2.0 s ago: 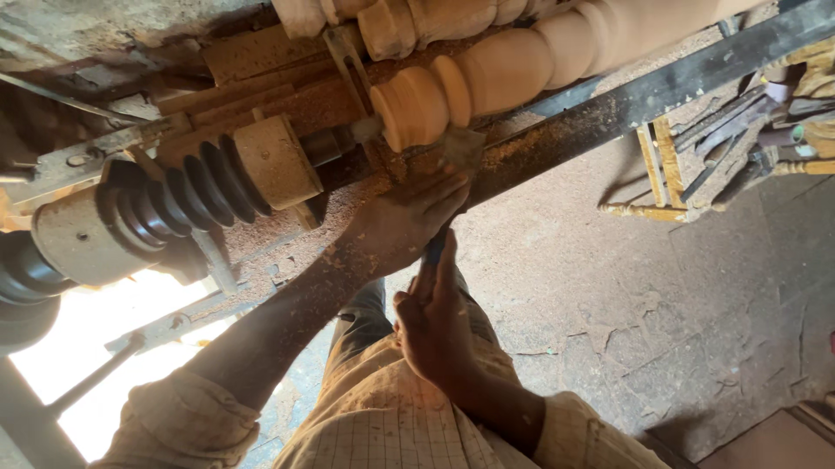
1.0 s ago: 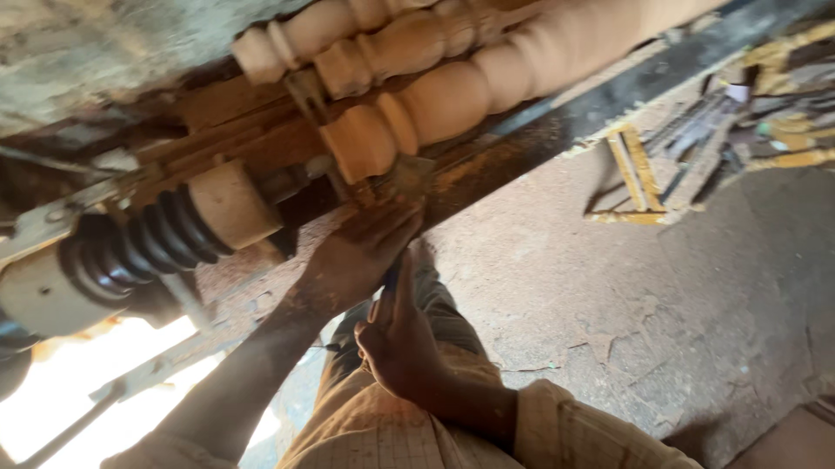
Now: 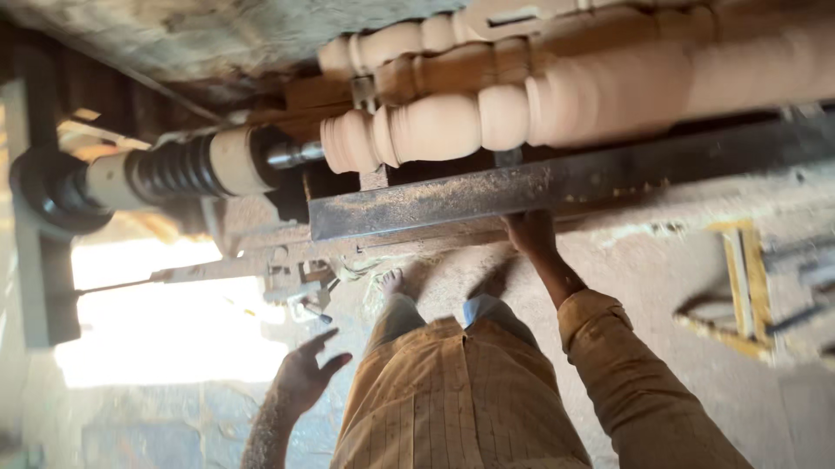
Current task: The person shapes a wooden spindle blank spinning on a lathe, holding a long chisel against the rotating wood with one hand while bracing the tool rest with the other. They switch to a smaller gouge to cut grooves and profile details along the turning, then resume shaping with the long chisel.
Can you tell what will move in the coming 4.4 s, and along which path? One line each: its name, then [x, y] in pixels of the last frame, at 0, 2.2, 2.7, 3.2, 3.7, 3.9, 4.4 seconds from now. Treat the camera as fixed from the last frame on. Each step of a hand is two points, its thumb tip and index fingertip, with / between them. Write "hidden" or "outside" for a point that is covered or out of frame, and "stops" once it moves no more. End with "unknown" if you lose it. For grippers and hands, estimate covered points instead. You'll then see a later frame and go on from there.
long round-nosed steel chisel: hidden hidden [688, 280] [554, 314] [528, 285] [518, 288] [510, 282]
left hand: [354, 354]/[336, 324] [548, 381]/[524, 358] [586, 301]/[573, 261] [470, 290]/[485, 263] [447, 212]/[453, 215] [447, 230]/[450, 206] [450, 199]/[459, 180]
right hand: [490, 193]/[500, 202] outside [735, 401]/[733, 404] [624, 371]/[628, 381] [609, 383]/[604, 332] [591, 390]/[585, 329] [570, 401]/[580, 331]

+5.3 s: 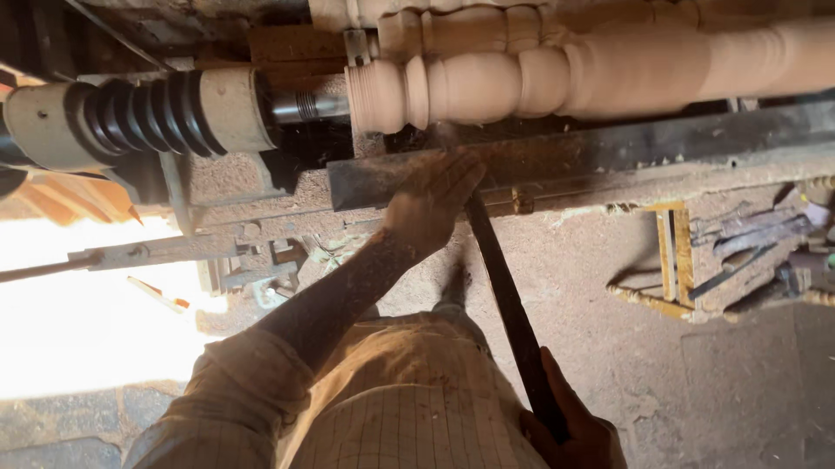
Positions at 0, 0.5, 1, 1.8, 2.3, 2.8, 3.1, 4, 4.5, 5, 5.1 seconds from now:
long round-nosed steel chisel: [504, 287] [490, 293] [509, 275] [531, 256] [532, 267] [523, 277] [509, 283] [475, 309] [478, 313] [490, 312] [495, 312]
left hand: [452, 183]/[487, 159] [470, 187]/[494, 161] [473, 185]/[480, 166] [473, 189]/[470, 160] [466, 184]/[467, 166] [465, 182]/[471, 165] [450, 187]/[468, 167] [457, 199]/[491, 179] [464, 202]/[492, 181] [458, 202]/[485, 179] [458, 201]/[484, 179]
right hand: [521, 416]/[549, 345] [492, 410]/[526, 370] [547, 397]/[569, 349] [599, 360]/[599, 305] [603, 377]/[605, 326] [583, 397]/[593, 345] [557, 406]/[576, 357] [458, 437]/[504, 404] [463, 449]/[507, 412] [500, 449]/[534, 410] [506, 447]/[538, 402]

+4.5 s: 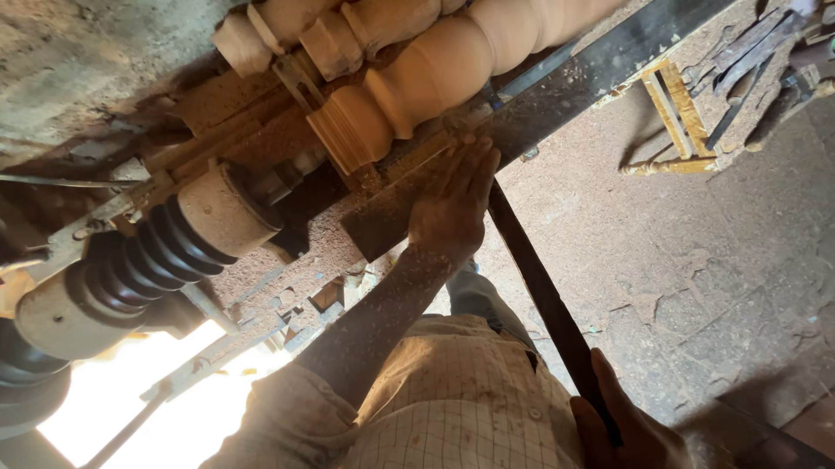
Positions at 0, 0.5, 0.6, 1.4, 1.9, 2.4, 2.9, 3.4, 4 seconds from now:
long round-nosed steel chisel: [538, 280] [551, 275] [554, 273] [567, 240] [568, 207] [574, 178] [582, 179] [577, 208] [555, 251]
left hand: [475, 182]/[493, 149] [469, 185]/[487, 151] [469, 184]/[486, 151] [468, 175]/[471, 146] [463, 165]/[458, 139] [474, 154]/[457, 130] [468, 146]/[453, 128] [464, 148]/[461, 128] [474, 156]/[482, 125]
right hand: [580, 404]/[603, 353] [615, 390]/[630, 342] [619, 386]/[630, 334] [657, 333]/[653, 278] [673, 273]/[652, 224] [687, 229]/[655, 182] [695, 229]/[666, 186] [686, 286]/[675, 234] [631, 375]/[645, 312]

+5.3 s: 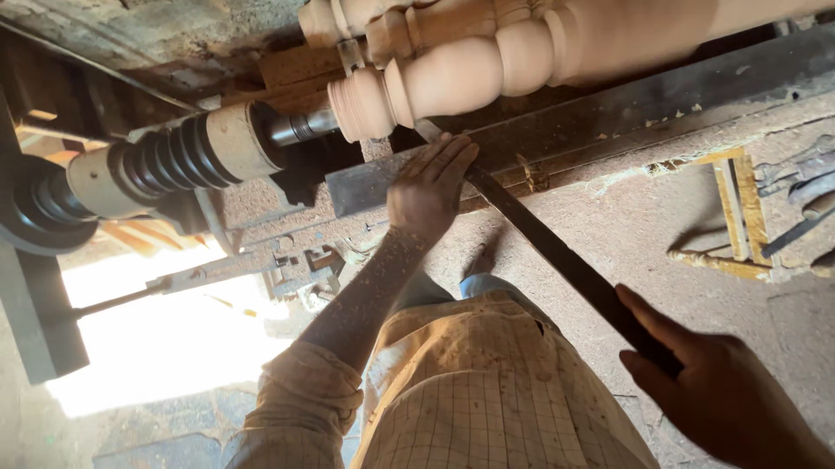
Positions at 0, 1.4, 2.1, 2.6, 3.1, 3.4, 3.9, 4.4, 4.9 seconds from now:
long round-nosed steel chisel: [551, 248] [537, 266] [543, 247] [541, 245] [541, 246] [538, 248] [528, 258] [514, 275] [491, 289]
left hand: [465, 159]/[473, 147] [472, 177]/[474, 154] [466, 180]/[464, 152] [464, 175]/[464, 150] [464, 171]/[463, 146] [463, 171]/[465, 149] [461, 164]/[467, 148] [455, 168]/[473, 144] [465, 178]/[489, 144]
right hand: [627, 362]/[631, 298] [591, 389]/[603, 325] [624, 352]/[623, 293] [615, 354]/[616, 292] [612, 355]/[615, 294] [610, 363]/[614, 305] [583, 380]/[601, 320] [548, 404]/[579, 351] [472, 407]/[526, 353]

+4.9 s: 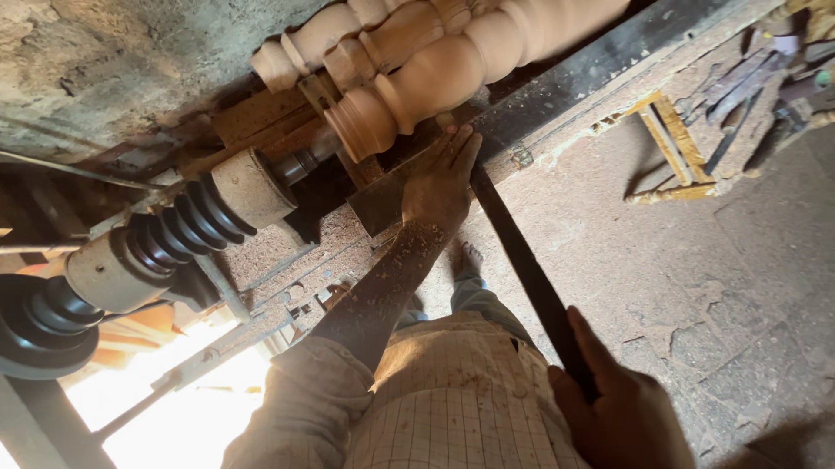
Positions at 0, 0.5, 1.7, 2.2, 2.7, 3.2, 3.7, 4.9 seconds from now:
long round-nosed steel chisel: [524, 261] [530, 256] [557, 205] [531, 238] [510, 256] [528, 244] [543, 232] [560, 168]
left hand: [461, 171]/[477, 133] [467, 169]/[485, 141] [453, 159]/[459, 134] [448, 168]/[463, 138] [458, 175]/[475, 138] [453, 179]/[470, 139] [460, 167]/[464, 140] [456, 152]/[448, 126]
right hand: [550, 373]/[576, 308] [570, 378]/[587, 313] [651, 281]/[625, 232] [602, 336]/[593, 275] [540, 367]/[560, 298] [589, 357]/[592, 285] [624, 333]/[610, 265] [660, 218]/[630, 175]

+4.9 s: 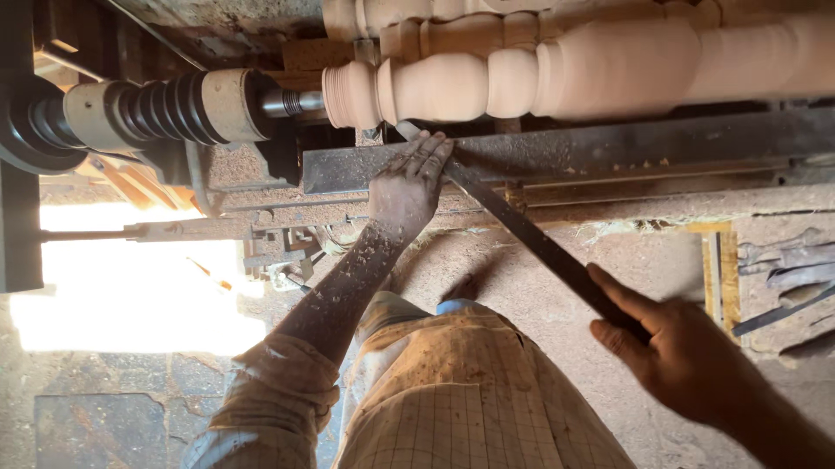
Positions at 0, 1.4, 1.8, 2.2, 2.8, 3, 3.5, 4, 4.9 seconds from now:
long round-nosed steel chisel: [526, 232] [456, 293] [463, 286] [463, 300] [418, 295] [432, 294] [453, 271] [450, 262] [380, 303]
left hand: [444, 168]/[447, 139] [453, 193]/[481, 170] [438, 189]/[458, 164] [420, 200]/[428, 185] [380, 189]/[393, 176] [375, 187]/[394, 174] [391, 196]/[390, 174] [390, 190]/[385, 169] [381, 188]/[395, 183]
right hand: [587, 332]/[592, 276] [411, 419]/[479, 376] [450, 409]/[496, 364] [488, 433]/[520, 371] [434, 427]/[471, 370] [463, 428]/[496, 369] [518, 399]/[532, 343] [512, 377]/[529, 325] [351, 430]/[409, 393]

